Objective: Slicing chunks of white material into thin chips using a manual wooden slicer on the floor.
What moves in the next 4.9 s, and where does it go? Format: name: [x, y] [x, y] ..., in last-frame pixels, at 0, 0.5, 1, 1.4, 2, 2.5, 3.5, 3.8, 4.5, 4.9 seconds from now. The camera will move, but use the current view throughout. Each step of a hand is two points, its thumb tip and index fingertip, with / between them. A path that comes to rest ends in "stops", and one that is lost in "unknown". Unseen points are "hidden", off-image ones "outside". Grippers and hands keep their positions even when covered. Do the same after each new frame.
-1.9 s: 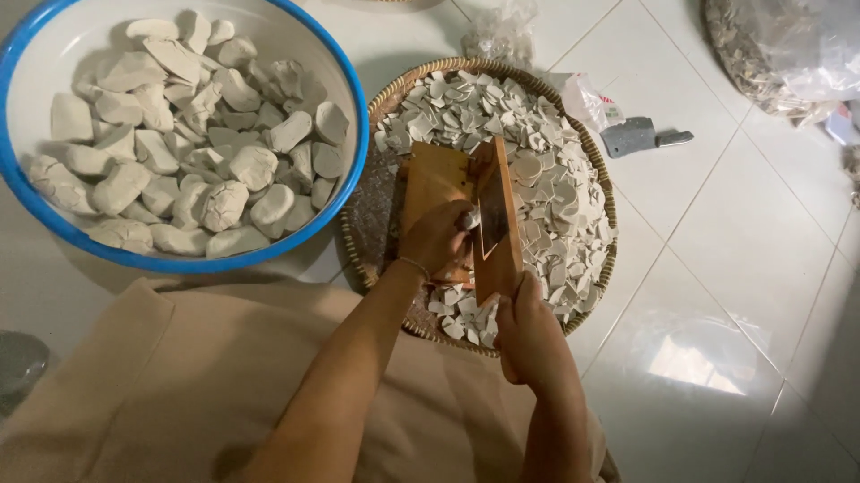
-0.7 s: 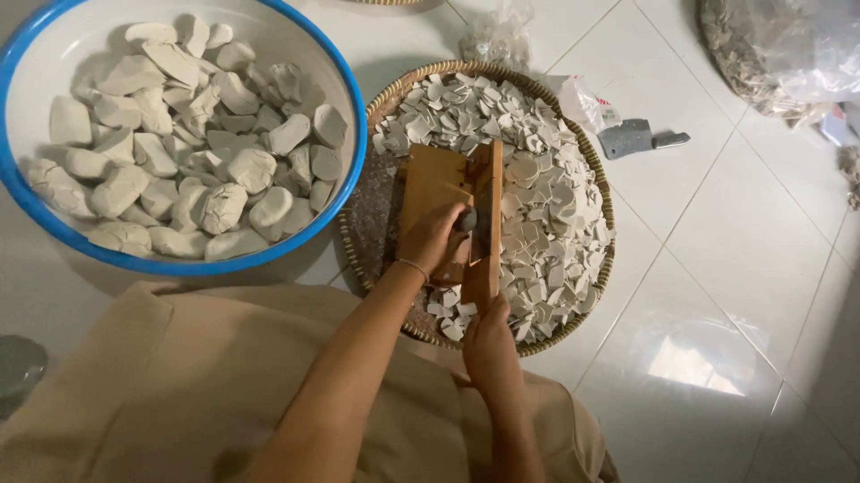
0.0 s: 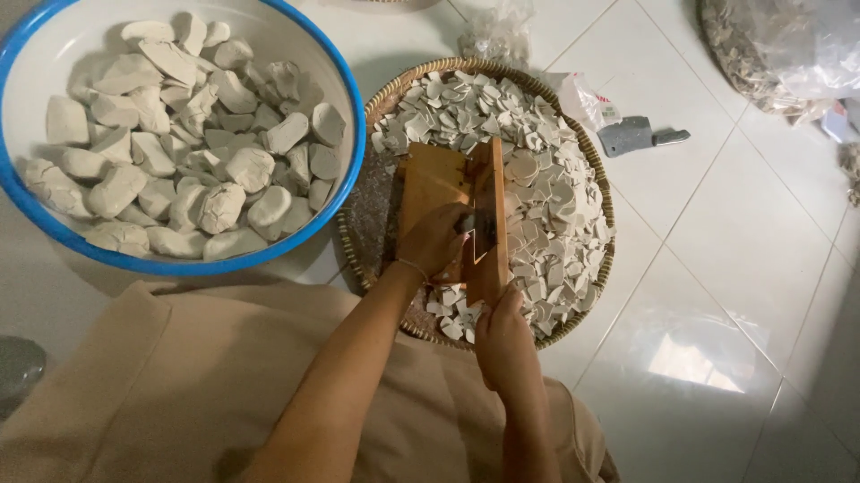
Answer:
left hand: [467, 236]/[472, 210] [451, 217]/[466, 198] [450, 222]/[464, 207] [459, 224]/[471, 209] [443, 222]/[460, 203] [452, 221]/[470, 206] [438, 226]/[460, 209] [455, 222]/[462, 218] [459, 215]/[468, 233] [450, 221]/[462, 207]
right hand: [484, 327]/[495, 308] [468, 316]/[491, 297] [498, 315]/[510, 303] [489, 313]/[500, 303] [468, 319]/[491, 301] [491, 308]/[500, 304] [473, 317]/[487, 300] [479, 314]/[484, 311] [489, 307]/[492, 313] [478, 315]/[481, 319]

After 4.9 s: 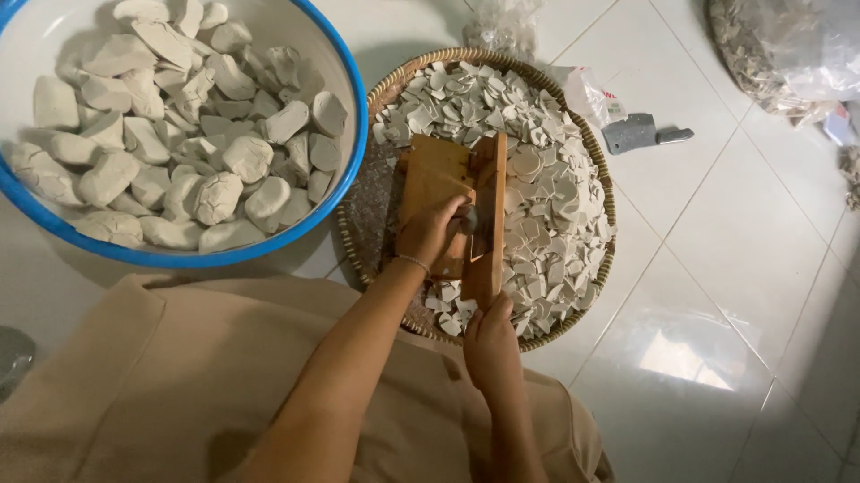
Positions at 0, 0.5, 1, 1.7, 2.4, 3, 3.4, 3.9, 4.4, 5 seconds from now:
right hand: [480, 313]/[483, 316] [471, 313]/[487, 299] [487, 323]/[498, 309] [464, 323]/[485, 304] [495, 324]/[501, 313] [474, 319]/[490, 305] [464, 315]/[486, 299] [497, 306]/[500, 316] [488, 309]/[491, 314] [466, 314]/[486, 301]

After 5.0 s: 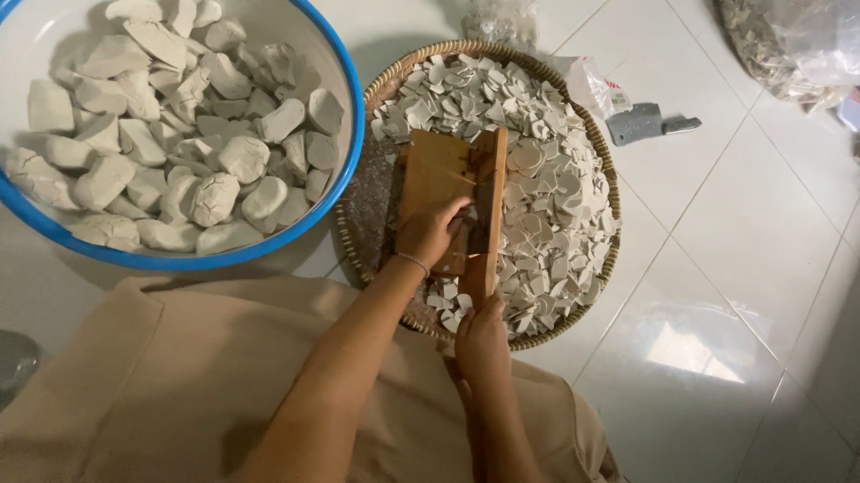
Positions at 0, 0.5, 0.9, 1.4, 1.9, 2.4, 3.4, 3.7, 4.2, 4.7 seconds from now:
right hand: [467, 312]/[488, 298] [491, 308]/[502, 304] [486, 310]/[498, 303] [465, 315]/[487, 300] [484, 312]/[499, 307] [485, 324]/[499, 315] [492, 309]/[506, 305] [486, 308]/[499, 306] [468, 318]/[487, 304] [478, 317]/[496, 306]

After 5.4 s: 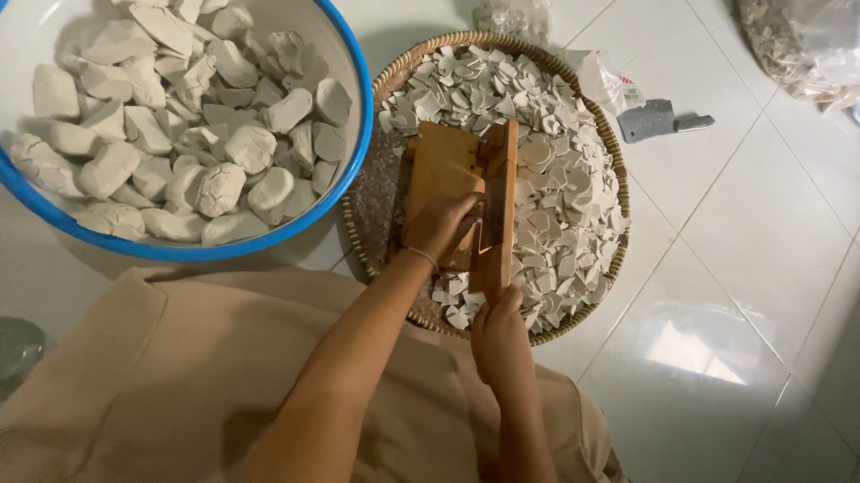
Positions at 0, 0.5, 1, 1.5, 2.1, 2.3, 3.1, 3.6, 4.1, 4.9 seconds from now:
left hand: [469, 218]/[477, 200] [471, 219]/[477, 198] [474, 218]/[480, 204] [474, 215]/[473, 205] [473, 221]/[482, 203] [475, 219]/[482, 205] [473, 220]/[477, 203] [476, 222]/[480, 205] [473, 218]/[479, 195] [538, 209]/[567, 175]
right hand: [481, 314]/[499, 306] [470, 310]/[489, 300] [496, 305]/[507, 304] [477, 309]/[492, 303] [488, 312]/[505, 303] [492, 308]/[508, 304] [478, 312]/[496, 302] [484, 309]/[501, 302] [471, 310]/[490, 297] [484, 320]/[491, 313]

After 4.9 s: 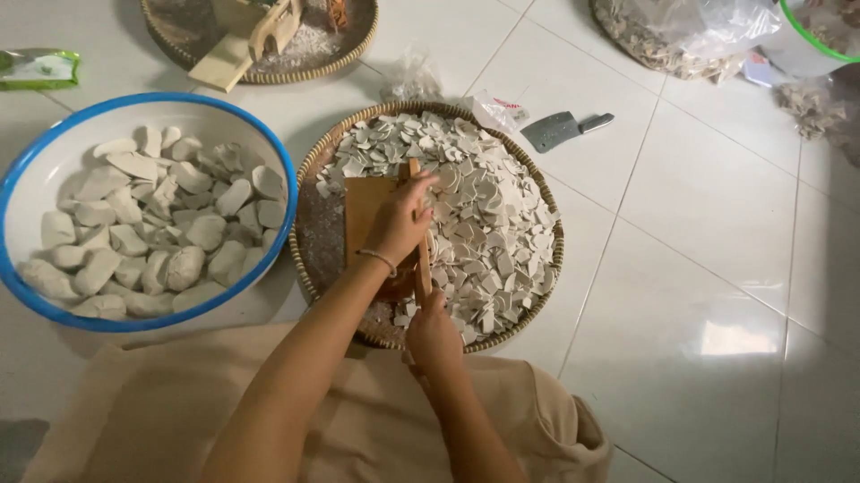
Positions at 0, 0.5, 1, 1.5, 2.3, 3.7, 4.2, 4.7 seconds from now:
large white chunk: [102, 182] [102, 182] [102, 182] [102, 182] [104, 179] [418, 295] [374, 252] [398, 249]
left hand: [428, 212]/[437, 179] [360, 308]/[368, 284] [335, 299]/[340, 295] [301, 261]/[308, 270] [291, 261]/[300, 266] [402, 312]/[406, 283] [372, 263]/[371, 233] [391, 257]/[393, 241]
right hand: [422, 319]/[429, 312] [423, 318]/[430, 317] [385, 289]/[419, 270] [111, 210]/[119, 197] [90, 190]/[117, 174] [440, 302]/[435, 289] [415, 307]/[428, 299] [415, 308]/[418, 305]

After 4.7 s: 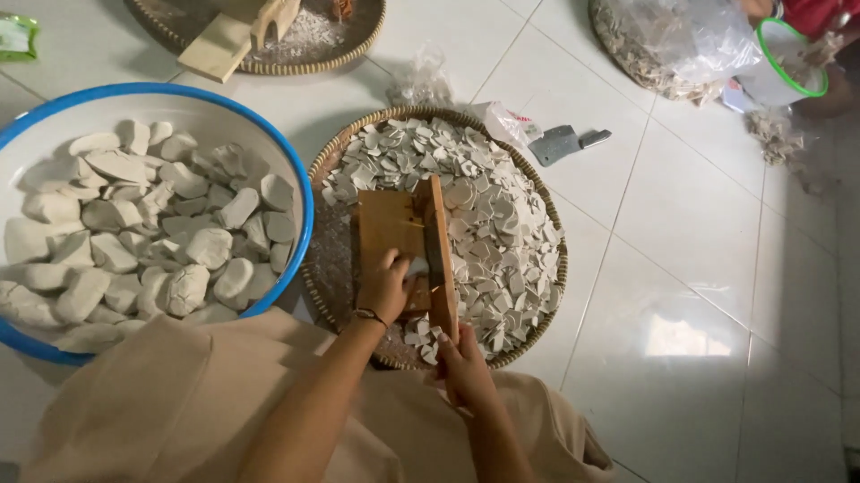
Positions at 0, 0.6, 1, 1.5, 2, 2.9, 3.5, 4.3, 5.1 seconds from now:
left hand: [408, 276]/[410, 259] [412, 274]/[418, 256] [415, 271]/[415, 252] [410, 265]/[408, 259] [413, 271]/[416, 252] [421, 270]/[416, 253] [426, 266]/[412, 269] [419, 279]/[420, 256] [413, 275]/[409, 270]
right hand: [442, 337]/[442, 332] [460, 337]/[455, 345] [441, 304]/[461, 269] [436, 313]/[458, 282] [450, 314]/[463, 272] [452, 325]/[457, 276] [444, 325]/[453, 284] [451, 323]/[456, 271] [446, 332]/[454, 284]

